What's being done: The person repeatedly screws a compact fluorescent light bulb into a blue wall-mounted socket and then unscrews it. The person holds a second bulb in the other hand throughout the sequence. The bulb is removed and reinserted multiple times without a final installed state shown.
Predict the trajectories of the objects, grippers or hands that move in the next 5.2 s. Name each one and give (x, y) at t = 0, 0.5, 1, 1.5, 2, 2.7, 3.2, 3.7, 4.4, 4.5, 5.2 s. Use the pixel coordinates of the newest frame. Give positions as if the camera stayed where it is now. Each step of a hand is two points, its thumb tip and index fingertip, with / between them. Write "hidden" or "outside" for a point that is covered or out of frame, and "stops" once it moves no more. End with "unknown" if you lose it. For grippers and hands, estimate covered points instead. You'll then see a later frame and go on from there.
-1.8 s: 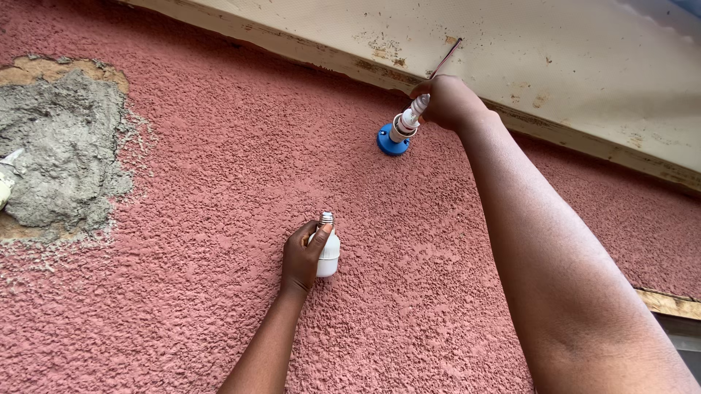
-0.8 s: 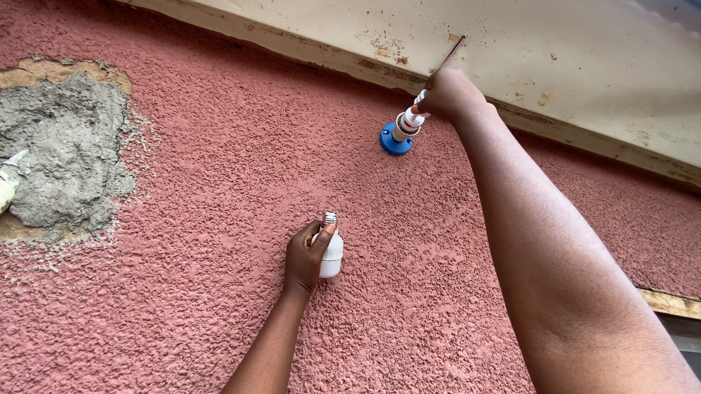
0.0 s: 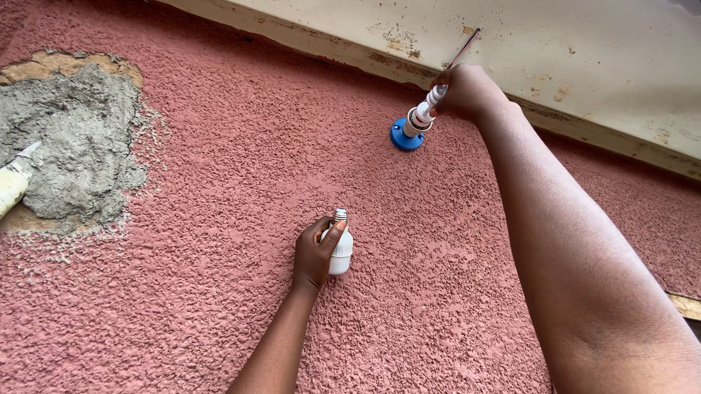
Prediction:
right hand: (434, 117)/(431, 86) (438, 118)/(436, 88) (431, 111)/(431, 86) (431, 110)/(437, 87) (433, 111)/(435, 92) (438, 65)/(449, 70) (432, 115)/(432, 87) (431, 105)/(435, 97) (427, 105)/(433, 93) (423, 105)/(433, 96) (438, 98)/(421, 86)

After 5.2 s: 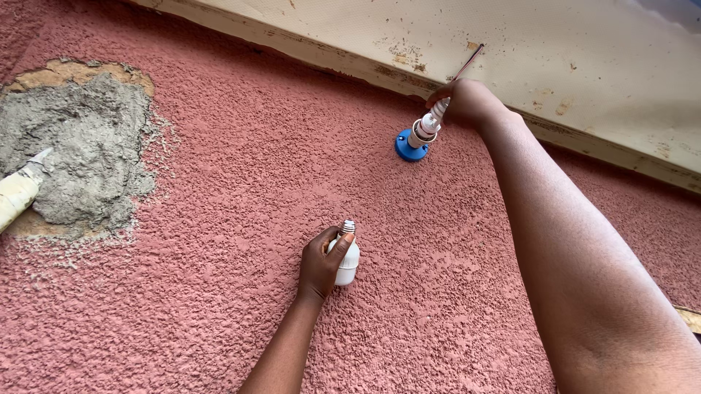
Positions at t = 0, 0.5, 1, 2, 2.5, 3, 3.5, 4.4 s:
right hand: (441, 111)/(425, 99) (432, 81)/(447, 90) (448, 115)/(427, 102) (452, 85)/(448, 80) (434, 106)/(452, 106) (432, 108)/(457, 109) (432, 109)/(459, 98) (434, 110)/(461, 106)

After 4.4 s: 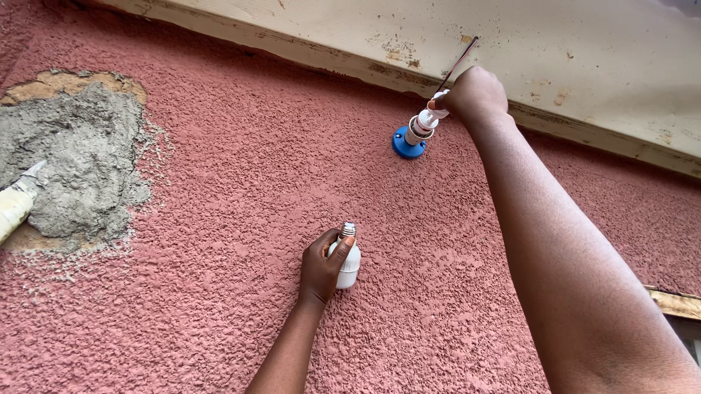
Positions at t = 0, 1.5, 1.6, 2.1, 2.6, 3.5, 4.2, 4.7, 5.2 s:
right hand: (430, 106)/(458, 101) (436, 118)/(439, 92) (439, 118)/(438, 94) (430, 112)/(443, 98) (437, 113)/(431, 92) (436, 114)/(442, 93) (451, 111)/(432, 93) (444, 115)/(433, 93) (452, 100)/(424, 95)

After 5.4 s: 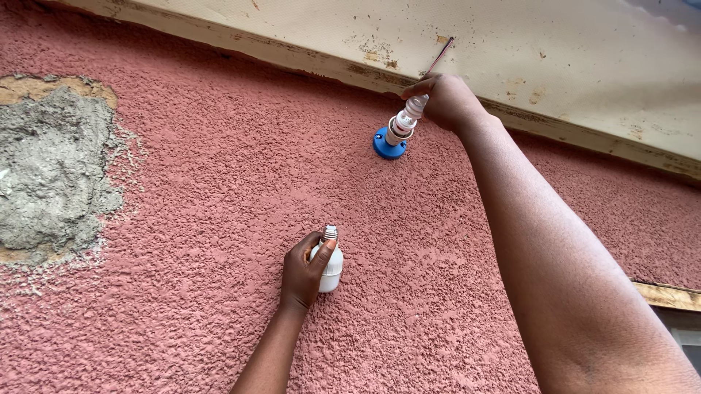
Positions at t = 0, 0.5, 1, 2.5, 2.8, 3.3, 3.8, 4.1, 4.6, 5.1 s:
right hand: (432, 103)/(402, 96) (413, 114)/(404, 97) (423, 106)/(396, 89) (411, 112)/(423, 94) (415, 108)/(429, 92) (411, 111)/(425, 95) (412, 110)/(424, 97) (412, 110)/(426, 101) (415, 112)/(431, 92) (414, 114)/(415, 88)

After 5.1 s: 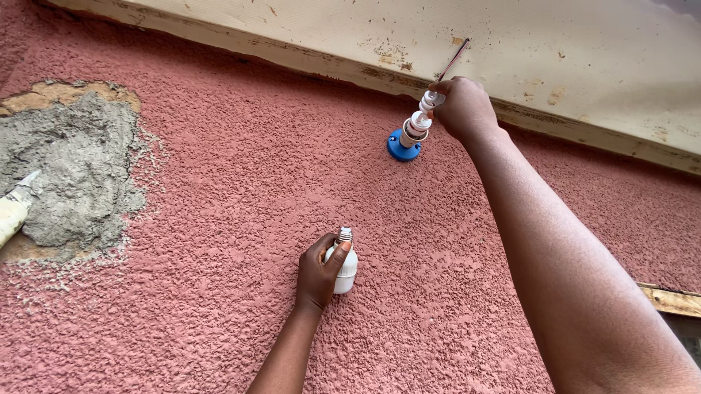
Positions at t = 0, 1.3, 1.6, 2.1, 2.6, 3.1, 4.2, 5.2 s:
right hand: (429, 116)/(431, 90) (428, 113)/(431, 92) (422, 116)/(435, 99) (441, 116)/(429, 93) (417, 117)/(448, 114) (415, 100)/(450, 116) (440, 121)/(425, 100) (427, 113)/(426, 104)

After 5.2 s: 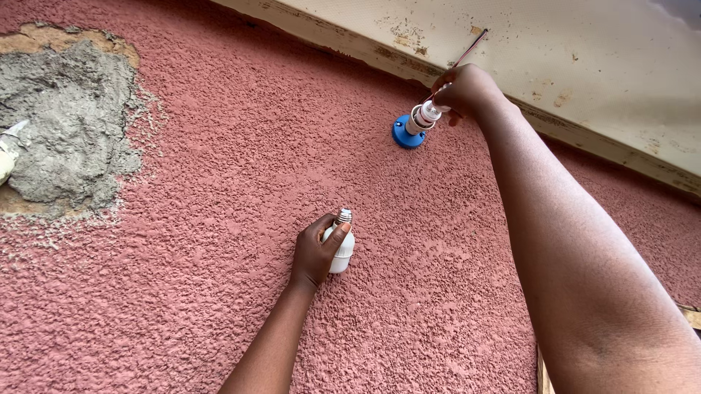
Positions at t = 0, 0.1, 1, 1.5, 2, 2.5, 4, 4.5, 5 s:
spiral compact fluorescent bulb: (434, 107) (433, 109) (433, 110) (432, 110) (434, 107) (469, 252) outside outside outside
white LED bulb: (342, 246) (343, 248) (340, 247) (343, 246) (341, 245) (298, 279) hidden hidden hidden
left hand: (347, 225)/(345, 225) (349, 225)/(347, 229) (346, 225)/(344, 222) (349, 224)/(346, 225) (347, 222)/(346, 222) (295, 250)/(303, 255) unknown
right hand: (437, 101)/(437, 91) (440, 102)/(423, 99) (444, 101)/(427, 103) (437, 102)/(423, 98) (446, 96)/(424, 102) (491, 280)/(485, 251) outside outside outside

